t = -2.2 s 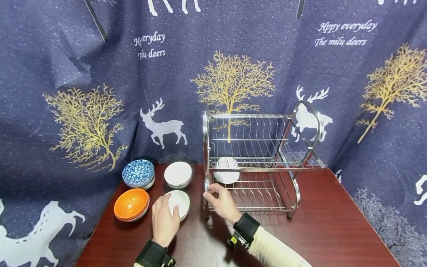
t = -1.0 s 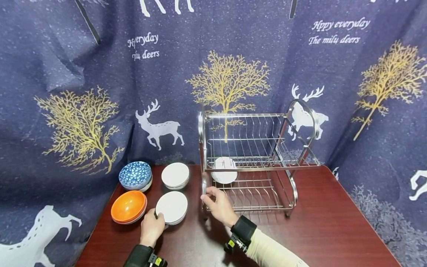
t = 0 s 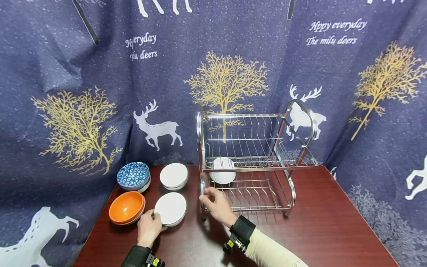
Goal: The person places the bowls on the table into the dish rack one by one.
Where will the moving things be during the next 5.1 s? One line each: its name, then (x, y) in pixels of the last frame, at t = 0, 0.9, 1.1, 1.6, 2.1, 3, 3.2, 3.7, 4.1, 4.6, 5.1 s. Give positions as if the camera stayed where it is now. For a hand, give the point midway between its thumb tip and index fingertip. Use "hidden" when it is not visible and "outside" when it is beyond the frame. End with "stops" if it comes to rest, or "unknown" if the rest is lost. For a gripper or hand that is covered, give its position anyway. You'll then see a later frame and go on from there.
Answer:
white ceramic bowl: (171, 208) (175, 204) (175, 204) (176, 204) (181, 204) (190, 204) (192, 204) (204, 199) (215, 194) (227, 188) (234, 181)
left hand: (155, 214) (157, 207) (159, 207) (161, 208) (165, 205) (173, 204) (176, 203) (181, 199) (193, 199) (201, 201) (201, 203)
right hand: (199, 197) (198, 197) (199, 196) (199, 197) (202, 195) (205, 199) (207, 198) (218, 193) (228, 188) (241, 184) (249, 177)

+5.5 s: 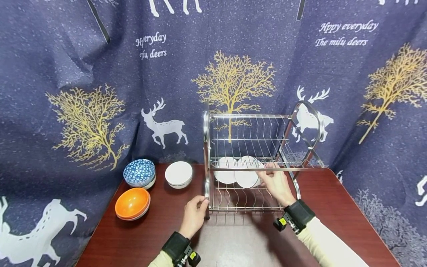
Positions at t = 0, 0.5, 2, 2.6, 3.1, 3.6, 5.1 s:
white ceramic bowl: (248, 172) (254, 168) (257, 167) (257, 168) (256, 168) (256, 168) (258, 172)
right hand: (259, 170) (258, 165) (253, 169) (251, 173) (251, 173) (250, 175) (220, 188)

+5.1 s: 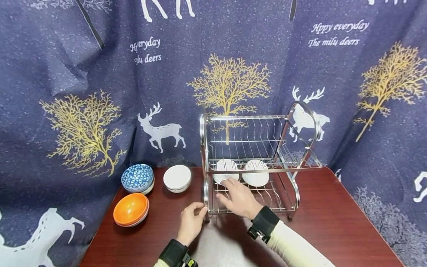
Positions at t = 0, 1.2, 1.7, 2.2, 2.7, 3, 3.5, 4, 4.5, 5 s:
orange bowl: (131, 209) (131, 209) (131, 209) (135, 207) (133, 208) (133, 208) (132, 208) (132, 207) (145, 202) (165, 208)
left hand: (205, 208) (162, 209) (140, 207) (120, 211) (116, 212) (113, 211) (112, 207) (113, 204) (126, 198) (148, 202)
right hand: (218, 190) (203, 199) stops

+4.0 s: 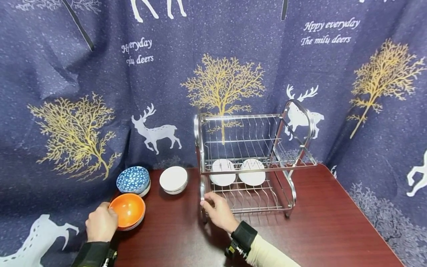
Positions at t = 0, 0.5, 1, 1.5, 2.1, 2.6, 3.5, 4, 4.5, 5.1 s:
orange bowl: (127, 211) (140, 205) (160, 210) (178, 216) (185, 218) (188, 218) (217, 195) (223, 188) stops
left hand: (108, 208) (121, 201) (143, 205) (161, 208) (169, 209) (172, 209) (193, 206) (202, 207) stops
right hand: (200, 202) (201, 200) (202, 201) (197, 207) (198, 211) (201, 212) (229, 188) (233, 185) (229, 188) (225, 192)

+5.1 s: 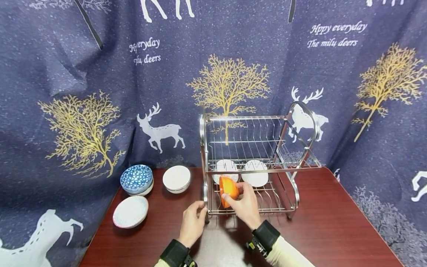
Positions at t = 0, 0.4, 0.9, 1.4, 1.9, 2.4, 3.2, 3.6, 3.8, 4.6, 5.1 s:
left hand: (206, 208) (206, 208) (206, 208) (206, 208) (206, 209) (205, 209) (203, 210) (202, 211) (202, 212) (165, 217) (124, 216)
right hand: (228, 192) (226, 194) (224, 195) (225, 196) (225, 195) (226, 189) (213, 193) (207, 197) stops

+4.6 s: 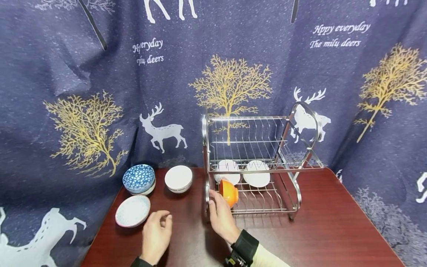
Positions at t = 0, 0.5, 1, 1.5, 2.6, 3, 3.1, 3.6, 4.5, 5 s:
pale bowl with pink rim: (133, 211) (133, 211) (133, 211) (133, 211) (136, 211) (144, 209) (148, 208) (165, 208) (185, 209) (187, 209)
left hand: (167, 217) (126, 215) (115, 220) (122, 223) (124, 224) (132, 221) (135, 220) (151, 218) (171, 217) (174, 216)
right hand: (208, 197) (207, 199) (206, 201) (206, 201) (205, 201) (206, 201) (206, 201) (206, 200) (200, 203) (201, 208)

